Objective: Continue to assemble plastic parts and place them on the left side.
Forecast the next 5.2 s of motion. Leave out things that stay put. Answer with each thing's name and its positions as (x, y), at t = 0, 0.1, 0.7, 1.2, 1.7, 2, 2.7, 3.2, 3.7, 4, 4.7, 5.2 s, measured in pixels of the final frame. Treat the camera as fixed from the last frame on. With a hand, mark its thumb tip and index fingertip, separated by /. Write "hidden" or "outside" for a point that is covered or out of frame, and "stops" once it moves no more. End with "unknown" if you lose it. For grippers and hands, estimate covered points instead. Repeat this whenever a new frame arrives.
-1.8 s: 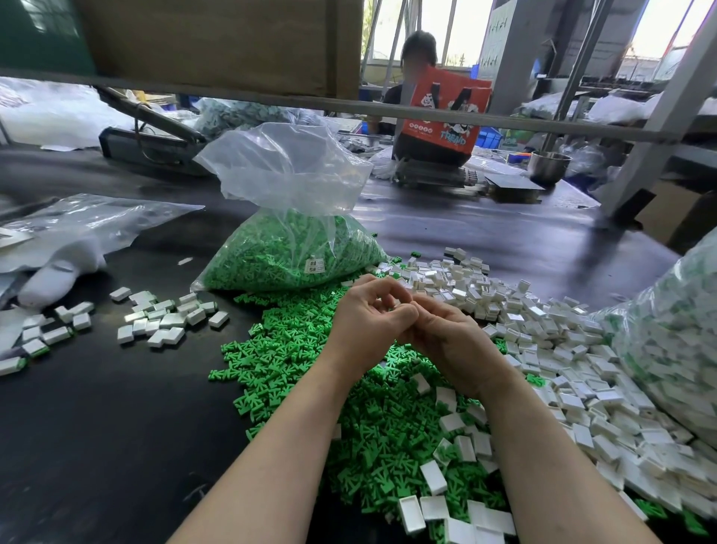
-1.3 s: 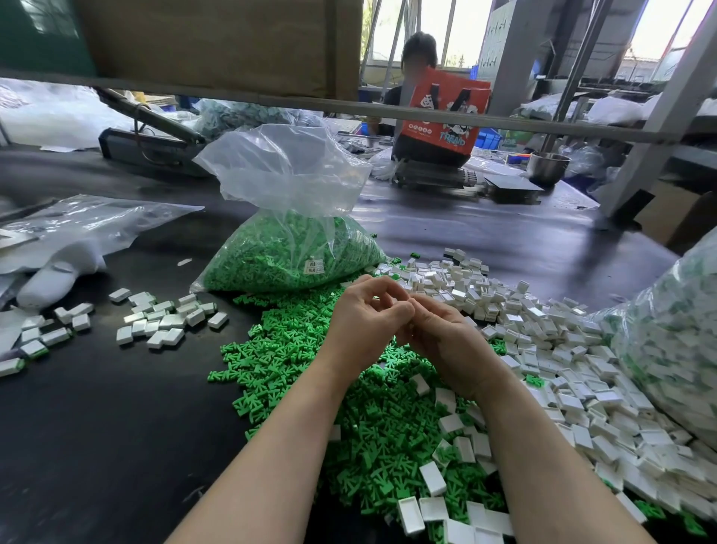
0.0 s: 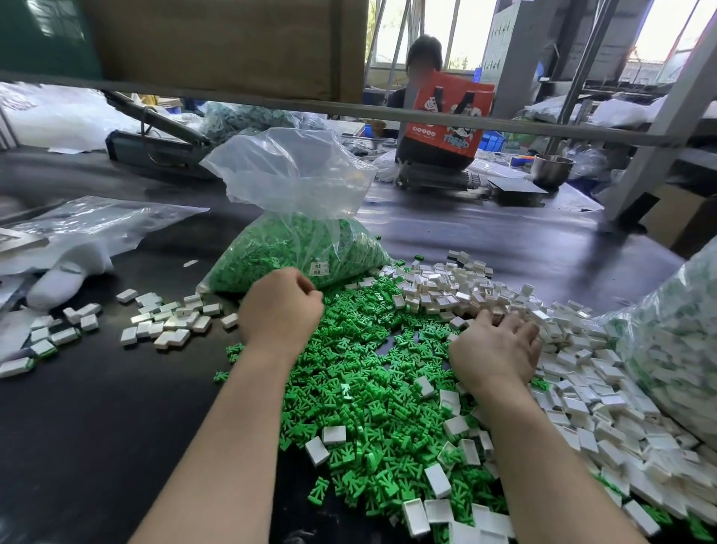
white plastic housing: hidden hidden hidden (406, 316) (393, 309) (392, 306) (400, 301) (399, 300) (399, 303) (400, 303) (398, 325) (400, 332)
green plastic clip: hidden hidden hidden hidden hidden (410, 303) (422, 298) (412, 296) (406, 303) (406, 303) (403, 325) (405, 332)
left hand: (318, 287)/(316, 291) (352, 295)/(352, 300) (394, 322)/(395, 322) (394, 315)/(391, 309) (409, 321)/(393, 296) (409, 320)/(397, 307) (402, 307)/(402, 298) (400, 304)/(398, 301) (398, 304)/(399, 300) (399, 304)/(401, 301) (394, 326)/(398, 322) (395, 333)/(402, 330)
right hand: (474, 341)/(491, 311) (475, 347)/(479, 327) (460, 315)/(465, 313) (406, 322)/(402, 317) (388, 337)/(393, 332) (417, 305)/(419, 300) (425, 300)/(429, 296) (421, 302)/(414, 288) (410, 308)/(411, 307) (410, 310)/(411, 310) (399, 332)/(403, 334) (399, 338)/(403, 340)

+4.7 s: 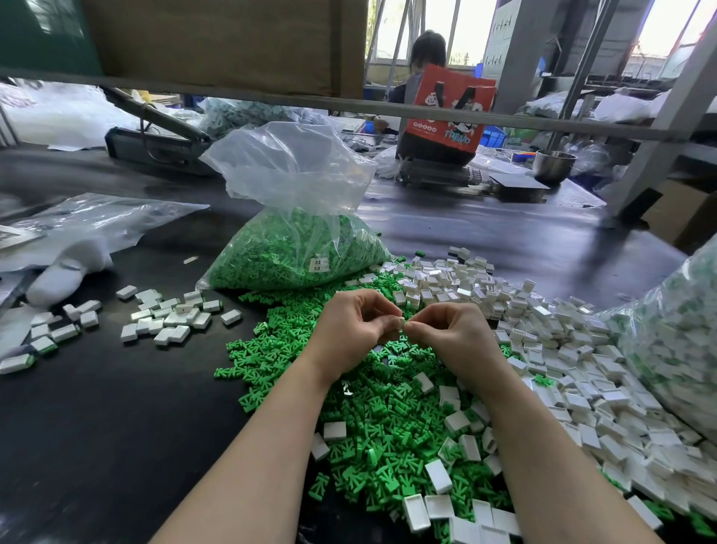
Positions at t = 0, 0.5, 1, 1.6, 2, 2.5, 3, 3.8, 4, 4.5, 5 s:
white plastic housing: (399, 321) (401, 328) (404, 314) (408, 301) (411, 301) (413, 302) (412, 305) (361, 295) (317, 289) (264, 301) (217, 311)
green plastic clip: (403, 321) (405, 328) (409, 315) (414, 298) (416, 299) hidden hidden hidden hidden hidden hidden
left hand: (395, 322)/(399, 318) (395, 329)/(403, 325) (402, 317)/(405, 308) (410, 306)/(410, 297) (414, 304)/(416, 300) (412, 310)/(420, 311) (409, 313)/(423, 309) (356, 292)/(364, 291) (320, 281)/(327, 280) (228, 311)/(233, 305) (335, 289)/(343, 294)
right hand: (400, 328)/(404, 330) (399, 334)/(404, 336) (406, 321)/(408, 322) (434, 280)/(401, 318) (418, 289)/(392, 316) (408, 305)/(387, 314) (407, 306)/(386, 307) (427, 291)/(410, 309) (427, 292)/(412, 308) (455, 315)/(455, 307) (473, 334)/(467, 328)

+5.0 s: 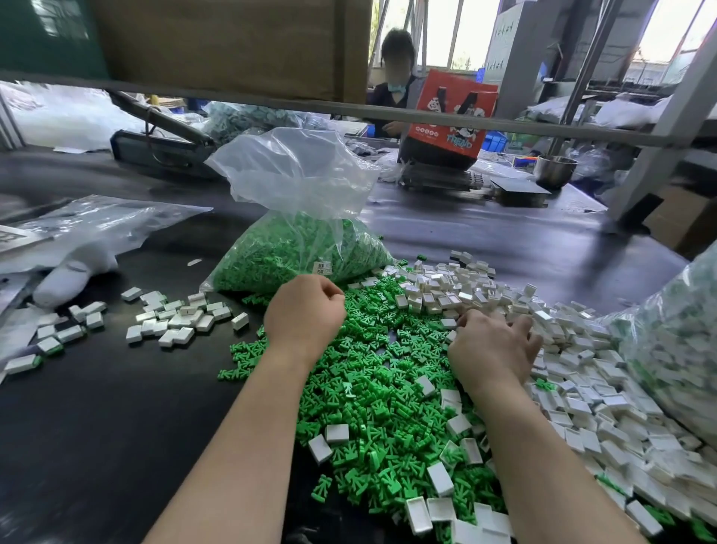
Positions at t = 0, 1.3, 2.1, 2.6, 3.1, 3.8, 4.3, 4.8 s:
left hand: (338, 292)/(346, 298) (411, 316)/(405, 293) (399, 308)/(401, 297) (409, 311)/(405, 304) (409, 311)/(406, 305) (406, 311)/(402, 304) (415, 313)/(408, 308) (413, 313)/(408, 309)
right hand: (475, 338)/(469, 331) (391, 347)/(396, 343) (424, 304)/(426, 295) (422, 303)/(423, 294) (417, 307)/(420, 300) (413, 309)/(410, 300) (426, 296)/(424, 294) (416, 303)/(417, 301)

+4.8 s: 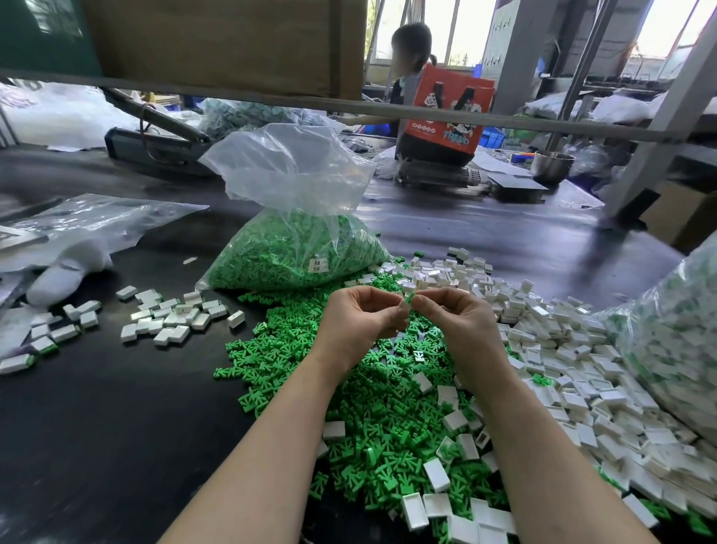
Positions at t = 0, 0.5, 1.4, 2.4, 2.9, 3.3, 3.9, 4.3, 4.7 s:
white plastic housing: (404, 304) (398, 309) (399, 325) hidden hidden hidden hidden (404, 301) (411, 299)
green plastic clip: (408, 298) (402, 308) (403, 323) hidden hidden hidden hidden (409, 301) (415, 300)
left hand: (409, 310)/(404, 305) (397, 314)/(400, 306) (393, 325)/(399, 319) (400, 314)/(398, 331) (404, 324)/(399, 339) (403, 328)/(397, 343) (402, 316)/(401, 334) (405, 303)/(415, 310) (414, 303)/(424, 296)
right hand: (412, 299)/(413, 297) (404, 312)/(404, 313) (402, 324)/(401, 328) (403, 319)/(413, 342) (401, 325)/(411, 347) (398, 330)/(404, 349) (400, 321)/(404, 345) (430, 283)/(407, 338) (420, 283)/(392, 319)

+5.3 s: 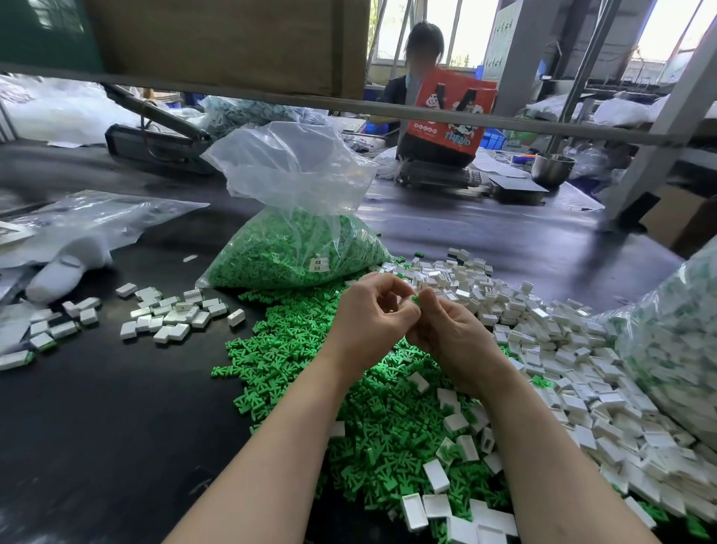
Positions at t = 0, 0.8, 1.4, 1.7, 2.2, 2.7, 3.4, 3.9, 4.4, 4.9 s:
white plastic housing: (409, 299) (407, 301) (407, 302) (408, 302) hidden hidden (194, 319) stops
white plastic housing: hidden hidden hidden hidden hidden hidden hidden (405, 298) (387, 284) (373, 282)
left hand: (413, 304)/(414, 303) (421, 303)/(426, 304) (421, 305)/(425, 309) (419, 306)/(421, 309) (419, 302)/(422, 306) (278, 292)/(269, 299) (327, 284)/(326, 291) (407, 310)/(404, 296) (383, 287)/(386, 280) (380, 289)/(377, 285)
right hand: (420, 289)/(392, 317) (412, 297)/(393, 298) (410, 299)/(392, 301) (410, 300)/(392, 301) (414, 287)/(390, 294) (436, 290)/(431, 298) (469, 335)/(467, 318) (404, 306)/(407, 290) (375, 346)/(374, 342) (406, 311)/(401, 291)

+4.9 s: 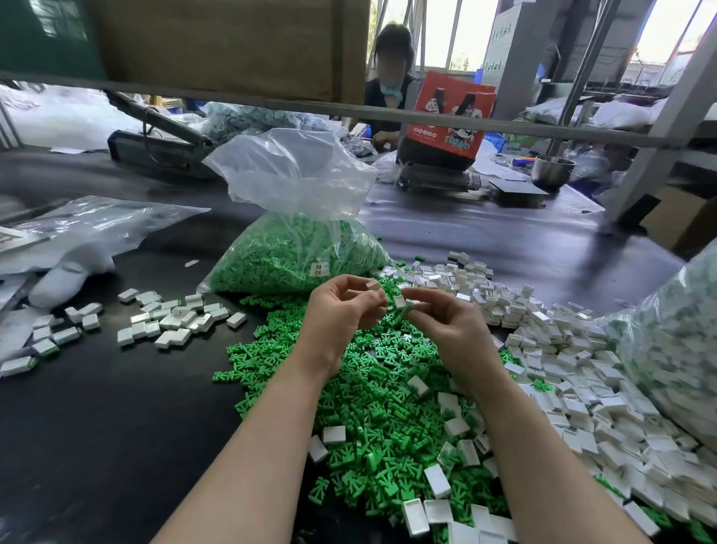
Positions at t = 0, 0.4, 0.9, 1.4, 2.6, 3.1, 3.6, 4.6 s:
white plastic housing: (373, 286) (401, 304) (406, 302) (403, 310) (401, 329) (401, 332) (403, 322) (416, 307)
green plastic clip: (406, 307) (412, 302) (412, 300) (408, 309) (405, 327) (406, 331) (406, 320) (421, 306)
left hand: (381, 293)/(378, 290) (405, 309)/(404, 308) (408, 308)/(413, 302) (402, 313)/(404, 312) (396, 331)/(399, 321) (397, 336)/(401, 327) (398, 327)/(406, 318) (416, 309)/(420, 306)
right hand: (407, 315)/(401, 296) (422, 300)/(418, 292) (417, 302)/(417, 297) (409, 309)/(411, 310) (401, 333)/(403, 335) (403, 335)/(404, 339) (405, 326)/(403, 325) (426, 285)/(386, 319)

